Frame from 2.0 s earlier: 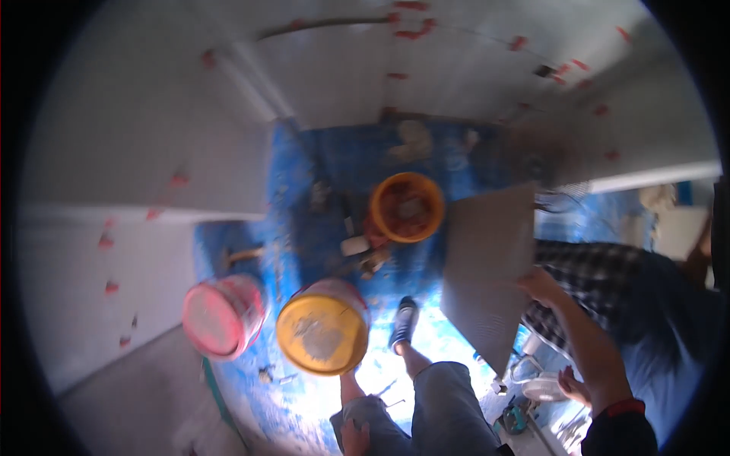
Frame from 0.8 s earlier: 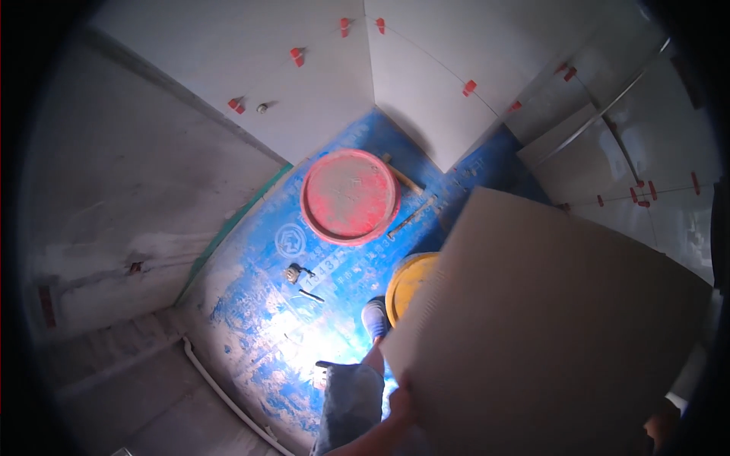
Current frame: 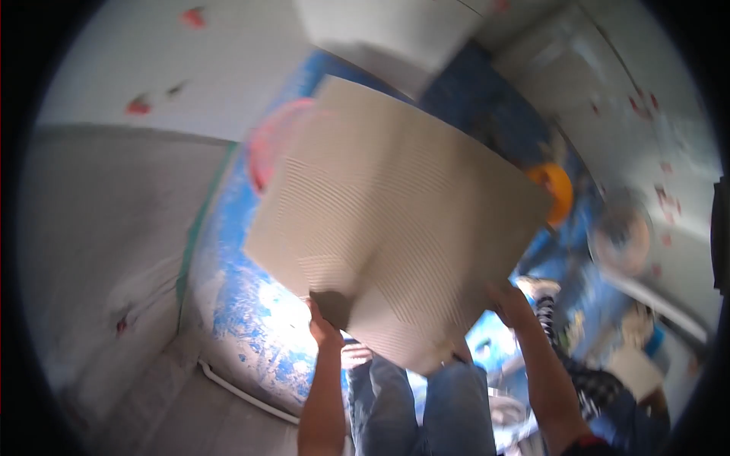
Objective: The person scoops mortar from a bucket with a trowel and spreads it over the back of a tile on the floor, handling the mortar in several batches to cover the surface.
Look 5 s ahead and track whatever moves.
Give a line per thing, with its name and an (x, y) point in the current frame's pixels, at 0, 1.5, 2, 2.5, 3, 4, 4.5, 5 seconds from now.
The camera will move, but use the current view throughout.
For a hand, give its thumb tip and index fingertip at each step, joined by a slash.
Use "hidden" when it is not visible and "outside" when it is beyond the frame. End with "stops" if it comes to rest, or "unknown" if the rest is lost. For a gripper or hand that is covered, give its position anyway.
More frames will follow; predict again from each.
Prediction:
grey mortar bucket: hidden (556, 335) (556, 335) (551, 337) (559, 337) (480, 326) (474, 318) (474, 318)
green-handled trowel: hidden (561, 337) (561, 337) (561, 337) (561, 337) (561, 337) (561, 337) (454, 351)
left hand: (306, 303)/(321, 296) (378, 364)/(375, 373) (398, 406)/(393, 404) (394, 443)/(389, 443) (408, 444)/(404, 447) (408, 443)/(408, 443) (392, 432)/(391, 429) (318, 364)/(318, 364)
right hand: (488, 289)/(482, 282) (493, 398)/(495, 396) (514, 389)/(513, 389) (553, 361)/(547, 363) (576, 349)/(572, 351) (499, 341)/(500, 339) (511, 320)/(514, 321) (463, 366)/(472, 362)

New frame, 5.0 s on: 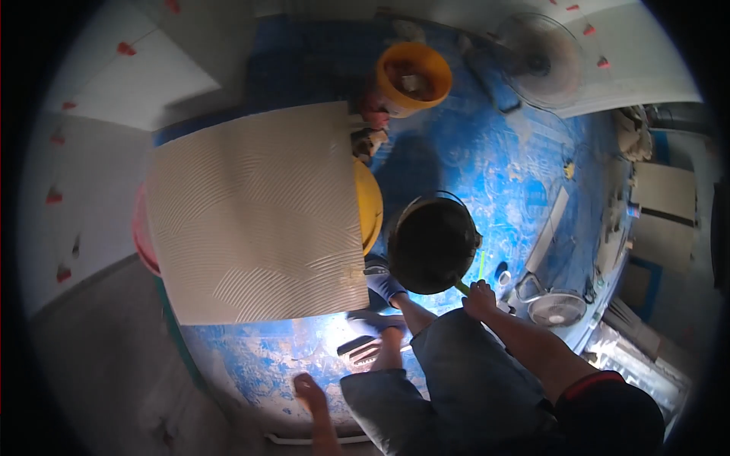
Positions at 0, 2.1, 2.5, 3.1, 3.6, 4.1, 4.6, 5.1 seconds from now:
grey mortar bucket: (432, 243) (432, 243) (432, 243) (432, 243) (432, 243) (432, 243) (437, 276) (436, 287)
green-handled trowel: (461, 285) hidden (485, 249) (467, 260) (434, 253) (415, 251) (409, 273) (423, 293)
left hand: (305, 376)/(308, 376) (275, 231)/(247, 215) (259, 224)/(236, 215) (258, 225)/(233, 211) (258, 217)/(238, 203) (409, 237)/(404, 220) (456, 254)/(454, 234) (458, 282)/(452, 282)
right hand: (464, 299)/(473, 289) (468, 266)/(469, 254) (479, 303)/(482, 308) (459, 311)/(465, 313) (437, 302)/(442, 299) (427, 299)/(429, 295) (424, 313)/(426, 309) (428, 328)/(431, 323)

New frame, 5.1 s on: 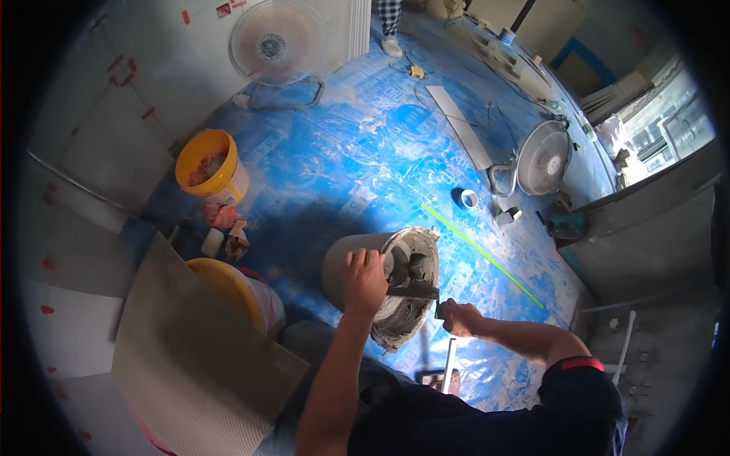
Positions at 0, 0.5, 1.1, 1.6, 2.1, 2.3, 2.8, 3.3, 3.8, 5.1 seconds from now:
green-handled trowel: (420, 295) (417, 290) (374, 325) (370, 311) (403, 290) (399, 279) (396, 275) (384, 297) (387, 324) (174, 367)
left hand: (382, 256)/(377, 263) (346, 260)/(344, 266) (338, 276)/(338, 277) (340, 280)/(339, 282) (350, 277)/(348, 281) (353, 274)/(351, 279) (369, 268)/(368, 273) (354, 272)/(354, 273) (336, 278)/(337, 279) (366, 280)/(361, 283)
right hand: (447, 320)/(444, 312) (426, 310)/(432, 309) (377, 339)/(387, 343) (381, 321)/(387, 326) (446, 316)/(443, 316) (435, 301)/(433, 301) (417, 275)/(413, 276) (388, 311)/(401, 314) (378, 310)/(378, 324) (225, 399)/(234, 372)

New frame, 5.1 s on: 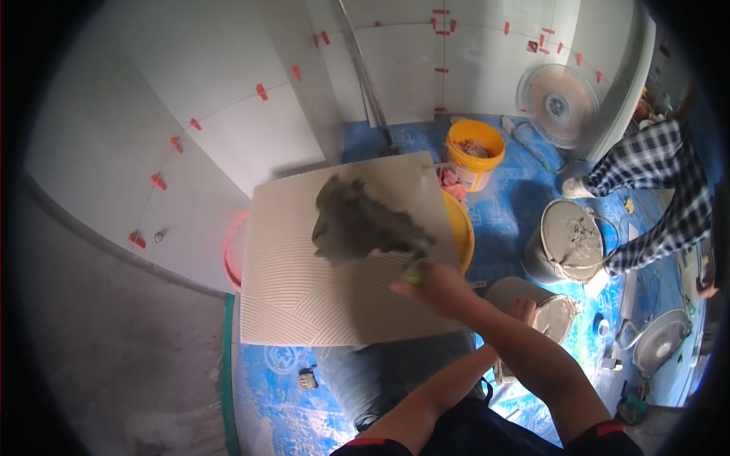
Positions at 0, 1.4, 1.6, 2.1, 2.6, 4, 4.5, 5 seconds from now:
green-handled trowel: (382, 231) (544, 320) (534, 323) (521, 338) (539, 331) (525, 347) (508, 351) (520, 359)
left hand: (536, 310)/(532, 309) (538, 304)/(533, 306) (536, 297)/(530, 300) (526, 298)/(520, 301) (531, 309)/(525, 311) (538, 310)/(532, 313) (533, 296)/(528, 299) (527, 286)/(521, 290)
right hand: (400, 289)/(421, 280) (545, 340)/(545, 333) (531, 352)/(529, 339) (522, 374)/(520, 369) (536, 363)/(537, 363) (517, 374)/(520, 367) (502, 379)/(506, 376) (520, 398)/(524, 397)

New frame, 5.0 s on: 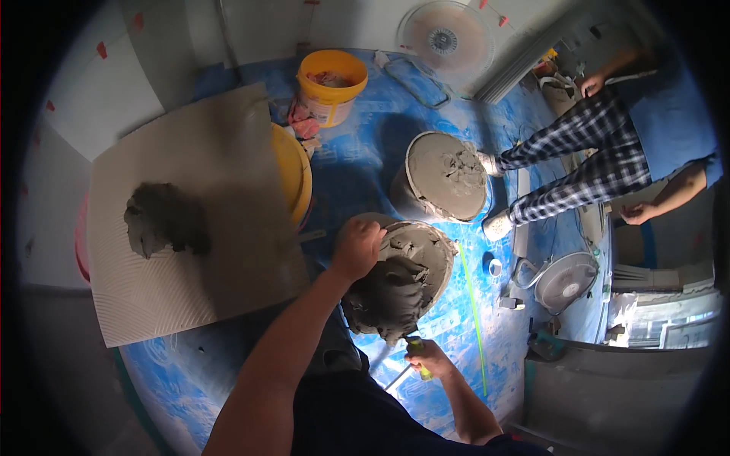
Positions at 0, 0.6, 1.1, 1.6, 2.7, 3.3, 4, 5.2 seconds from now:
grey mortar bucket: (399, 268) (368, 288) (401, 272) (400, 274) (404, 276) (407, 273) (414, 281) (416, 285)
green-handled trowel: (397, 313) (430, 250) (166, 217) (464, 312) (361, 308) (397, 287) hidden (402, 285)
left hand: (385, 232)/(378, 237) (403, 256)/(404, 251) (401, 256)/(392, 258) (397, 232)/(390, 235) (382, 245)/(375, 249) (390, 225)/(381, 227) (405, 244)/(395, 246) (426, 264)/(416, 264)
right hand: (407, 357)/(413, 355) (454, 355)/(456, 342) (204, 293)/(222, 274) (446, 366)/(455, 356) (362, 308)/(368, 315) (383, 320)/(381, 325) (386, 284)/(387, 275) (400, 311)/(401, 314)

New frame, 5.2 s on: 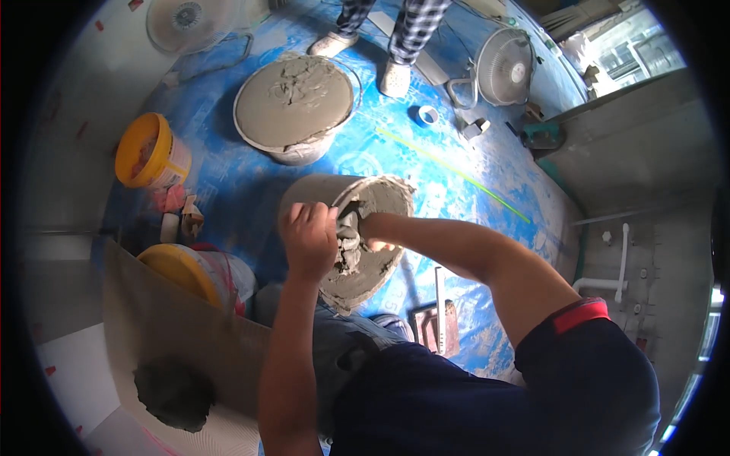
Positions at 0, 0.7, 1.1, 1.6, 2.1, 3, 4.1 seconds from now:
grey mortar bucket: (348, 237) (344, 236) (337, 235) (332, 236) (324, 232) (327, 239) (319, 244)
green-handled trowel: (358, 222) (366, 216) (368, 241) (363, 276) (377, 239) (415, 224) (222, 278)
left hand: (336, 211)/(328, 220) (331, 215)/(327, 227) (327, 224)/(324, 236) (310, 228)/(309, 241) (275, 210)/(274, 223) (305, 205)/(307, 204) (310, 214)/(310, 212)
right hand: (379, 244)/(382, 245) (389, 238)/(387, 229) (384, 266)/(386, 259) (360, 289)/(360, 287) (408, 278)/(413, 273) (479, 286)/(476, 272) (335, 372)/(325, 356)

